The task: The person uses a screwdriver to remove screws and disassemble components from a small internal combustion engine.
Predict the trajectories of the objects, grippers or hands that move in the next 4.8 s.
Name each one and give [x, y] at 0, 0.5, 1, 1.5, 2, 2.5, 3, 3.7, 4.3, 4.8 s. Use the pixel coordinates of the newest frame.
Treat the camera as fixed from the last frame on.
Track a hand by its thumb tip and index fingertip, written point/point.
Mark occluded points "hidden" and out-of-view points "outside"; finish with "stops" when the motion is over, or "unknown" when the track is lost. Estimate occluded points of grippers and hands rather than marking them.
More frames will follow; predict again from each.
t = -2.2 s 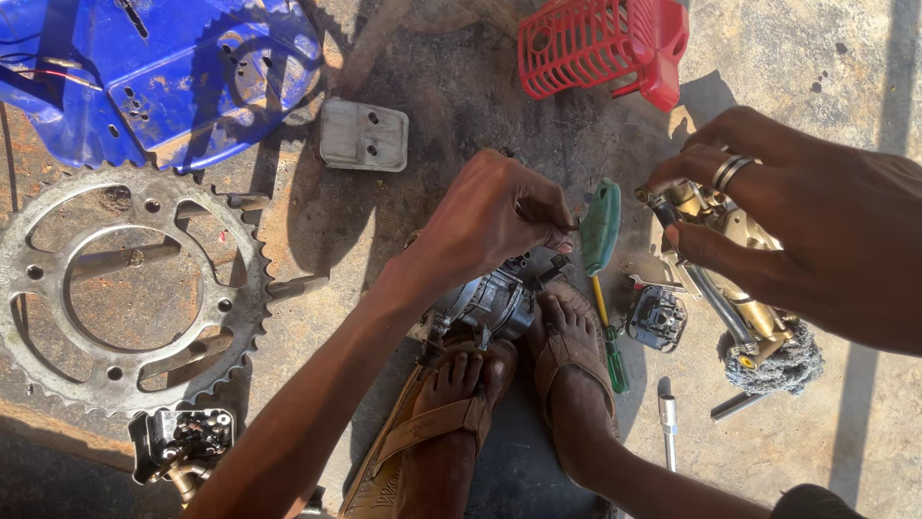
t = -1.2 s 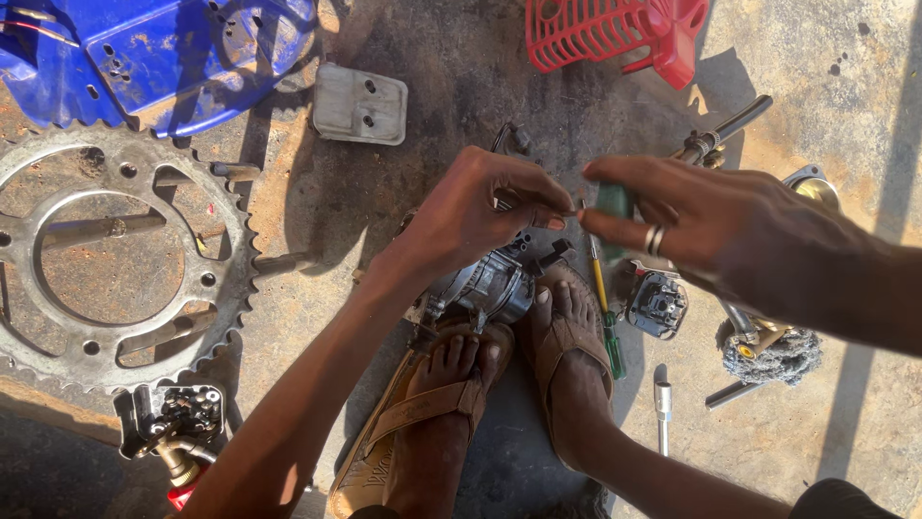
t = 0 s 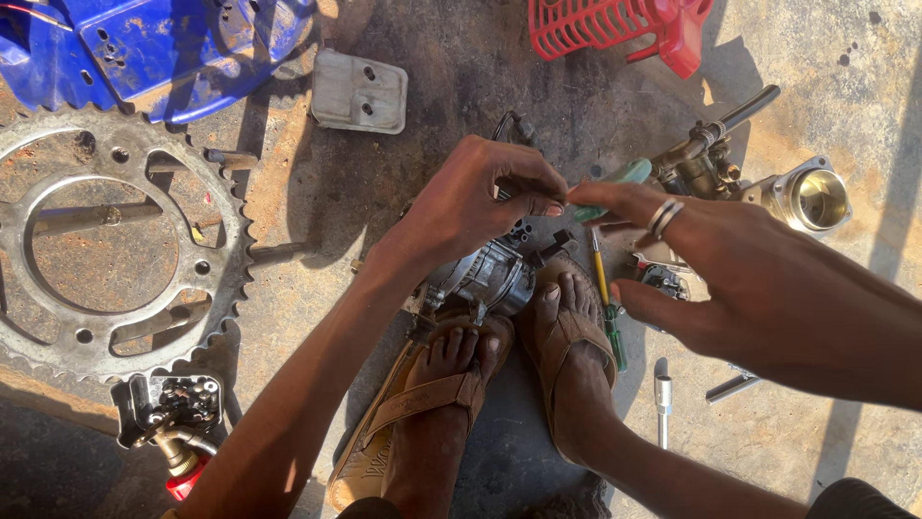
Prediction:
right hand: [622, 296]/[591, 200] [675, 237]/[668, 184] [664, 260]/[643, 234] [612, 259]/[599, 158] [664, 253]/[644, 190] [661, 257]/[650, 219] [640, 262]/[619, 170] [652, 190]/[667, 186] [671, 202]/[669, 206] [657, 225]/[621, 182]

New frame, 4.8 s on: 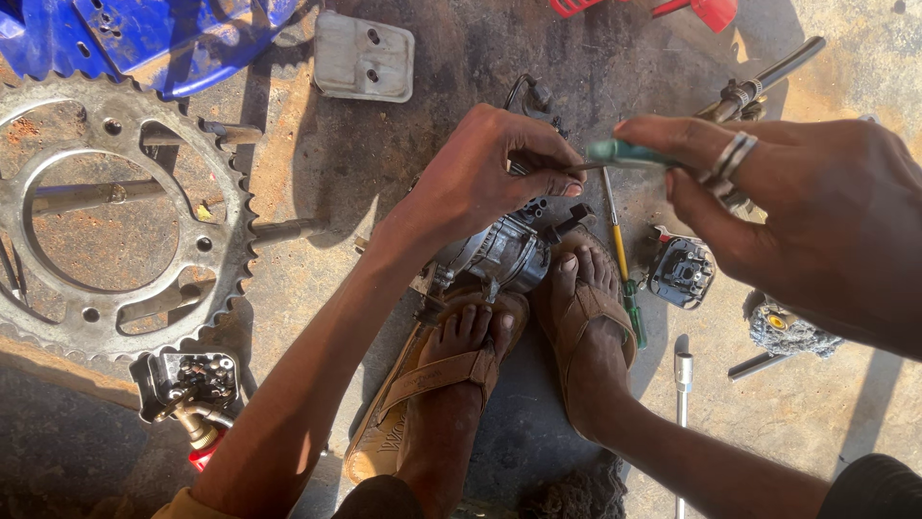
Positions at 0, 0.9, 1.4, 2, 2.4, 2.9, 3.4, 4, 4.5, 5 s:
green T-handle screwdriver: [627, 154] [641, 158] [635, 157] [636, 146] [653, 154] [645, 156] [645, 157] [678, 139] [822, 82] [755, 145]
black plastic intake spacer block: [533, 208] [533, 208] [533, 208] [533, 208] [533, 208] [533, 208] [533, 208] [533, 200] [554, 184] [523, 108]
left hand: [567, 184]/[580, 172] [569, 188]/[585, 174] [568, 186]/[583, 172] [570, 181]/[584, 167] [572, 183]/[585, 165] [569, 185]/[582, 168] [512, 221]/[525, 179] [520, 213]/[531, 180] [544, 213]/[561, 174] [533, 141]/[526, 99]
right hand: [682, 199]/[644, 153] [691, 226]/[664, 198] [648, 240]/[637, 194] [673, 209]/[665, 164] [683, 177]/[683, 112] [684, 208]/[680, 161] [653, 197]/[648, 161] [690, 177]/[686, 135] [813, 127]/[825, 89] [756, 171]/[768, 138]

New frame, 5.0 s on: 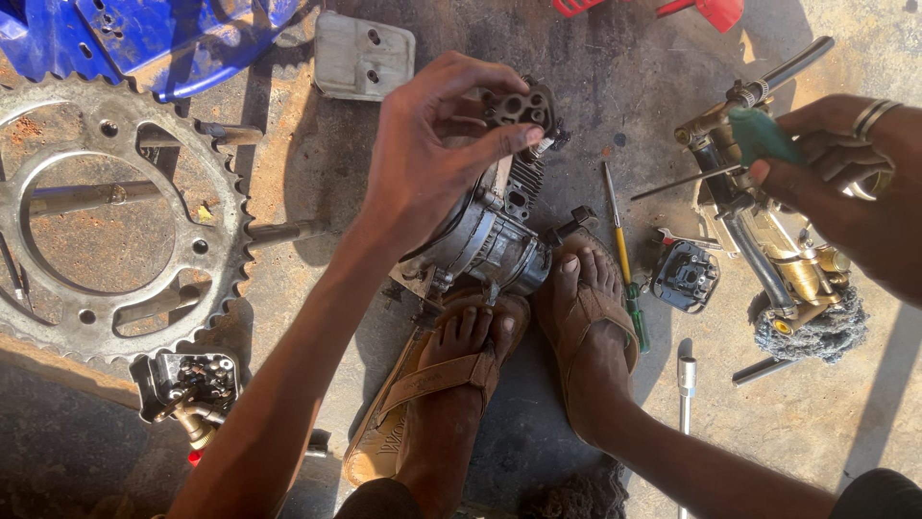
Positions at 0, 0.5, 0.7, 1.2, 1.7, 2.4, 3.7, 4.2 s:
green T-handle screwdriver: [759, 144] [735, 172] [734, 180] [729, 192] [724, 202] [714, 209] [696, 215] [711, 199]
black plastic intake spacer block: [519, 110] [446, 89] [437, 90] [418, 102] [425, 104] [409, 101] [360, 55] [357, 49]
left hand: [532, 141]/[524, 99] [408, 70]/[450, 65] [405, 84]/[428, 57] [386, 94]/[402, 70] [424, 108]/[431, 68] [401, 106]/[415, 75] [385, 66]/[366, 29] [373, 67]/[343, 19]
right hand: [760, 172]/[773, 137] [740, 202]/[752, 176] [739, 211]/[746, 179] [738, 221]/[739, 193] [732, 228]/[733, 204] [726, 234]/[727, 210] [704, 248]/[707, 228] [729, 232]/[726, 203]

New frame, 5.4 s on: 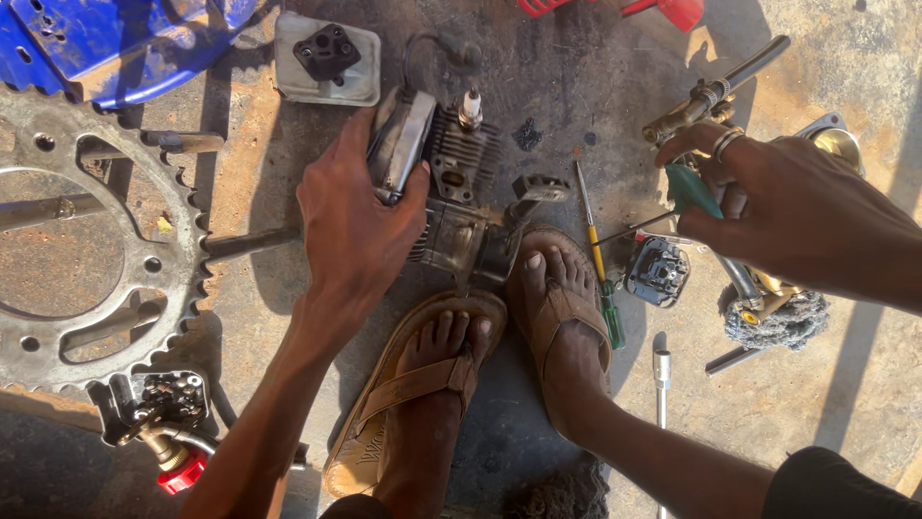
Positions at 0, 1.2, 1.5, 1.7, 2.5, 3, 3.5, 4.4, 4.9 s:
green T-handle screwdriver: [690, 193] [730, 176] [726, 185] [716, 181] [724, 189] [635, 181] [605, 197] [490, 184] [495, 183]
small metal engine: [447, 187] [366, 235] [375, 238] [385, 248] [461, 219] [449, 224] [451, 219] [483, 231] [482, 231]
left hand: [421, 168]/[377, 108] [310, 233]/[298, 136] [338, 216]/[328, 146] [355, 222]/[340, 153] [445, 206]/[416, 135] [434, 213]/[407, 140] [432, 205]/[412, 132] [499, 275]/[435, 99] [473, 249]/[450, 91]
right hand: [682, 228]/[679, 168] [695, 201]/[702, 154] [690, 209]/[691, 177] [683, 202]/[692, 197] [652, 203]/[646, 205] [578, 197]/[581, 188] [555, 215]/[569, 193] [494, 225]/[480, 154] [501, 192]/[479, 151]

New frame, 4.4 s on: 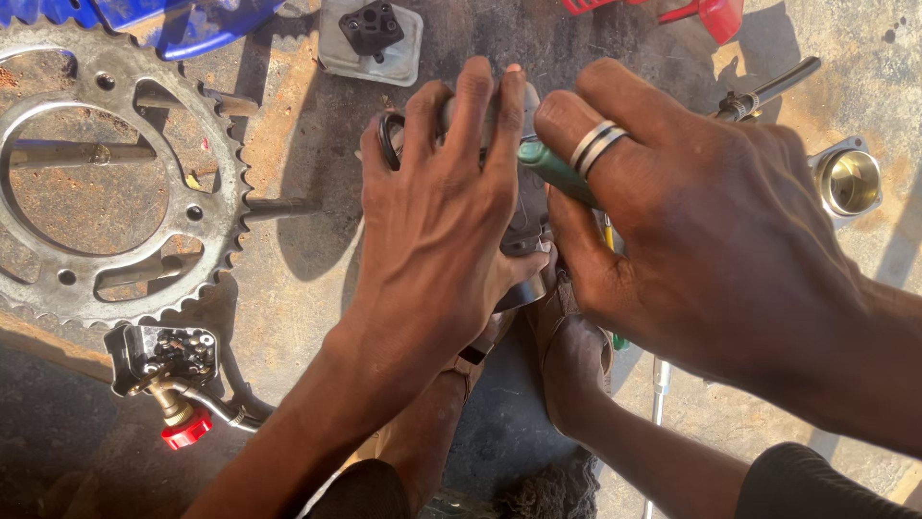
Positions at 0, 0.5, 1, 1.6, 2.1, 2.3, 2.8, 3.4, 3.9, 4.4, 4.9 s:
green T-handle screwdriver: [555, 167] [555, 168] [550, 277] [544, 388] [664, 174] [701, 131] [636, 142] [691, 190] [626, 201] [673, 213] [670, 214]
small metal engine: [527, 219] [530, 217] [524, 209] [538, 253] [548, 194] [551, 185] [549, 175] [564, 211] [535, 213] [545, 223] [543, 223]
left hand: [534, 266]/[497, 79] [511, 237]/[518, 71] [500, 218]/[520, 65] [483, 237]/[573, 132] [508, 223]/[596, 74] [518, 242]/[596, 63] [534, 234]/[593, 59] [574, 273]/[601, 197] [612, 234]/[624, 231] [619, 257]/[621, 240] [614, 257]/[629, 250]
right hand: [552, 210]/[549, 136] [558, 178]/[545, 133] [554, 166]/[527, 135] [530, 349]/[535, 353] [591, 289]/[582, 171] [602, 238]/[596, 182] [635, 164]/[603, 139] [696, 217]/[659, 206] [691, 203]/[662, 213] [671, 245]/[649, 186] [698, 226]/[663, 175]

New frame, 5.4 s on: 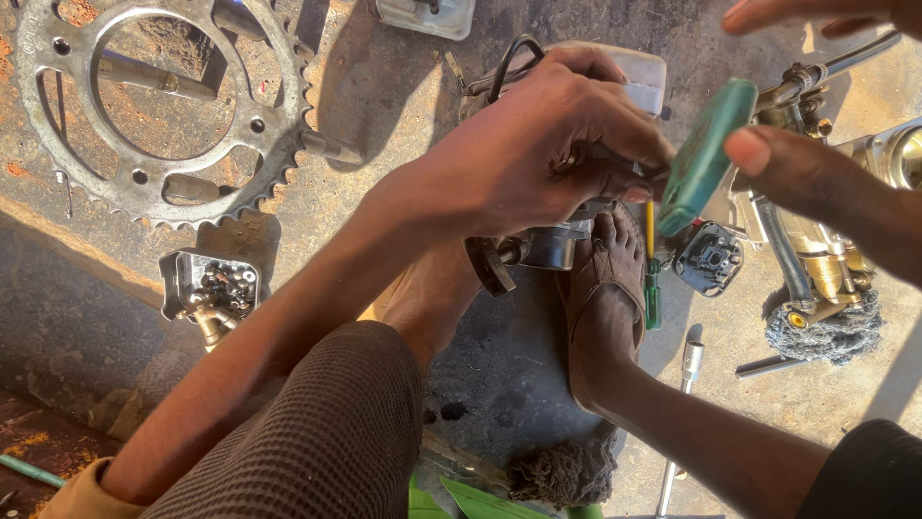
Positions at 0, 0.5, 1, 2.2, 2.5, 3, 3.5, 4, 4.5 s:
green T-handle screwdriver: [702, 159] [699, 157] [695, 158] [723, 132] [719, 104] [721, 126] [752, 121] [602, 111] [600, 98]
small metal engine: [579, 159] [584, 159] [587, 155] [580, 140] [581, 138] [581, 148] [574, 151] [559, 170] [556, 170]
left hand: [639, 192]/[663, 183] [644, 190]/[663, 162] [639, 226]/[622, 171] [655, 192]/[647, 161] [662, 187]/[666, 143] [587, 234]/[660, 70] [490, 210]/[651, 57] [500, 206]/[610, 76] [501, 199]/[611, 81]
right hand: [756, 144]/[738, 156] [772, 113]/[754, 147] [757, 125]/[755, 143] [704, 172]/[720, 141] [664, 201]/[681, 85] [702, 186]/[698, 112] [694, 171]/[715, 116] [593, 159]/[602, 116] [589, 148]/[601, 110]

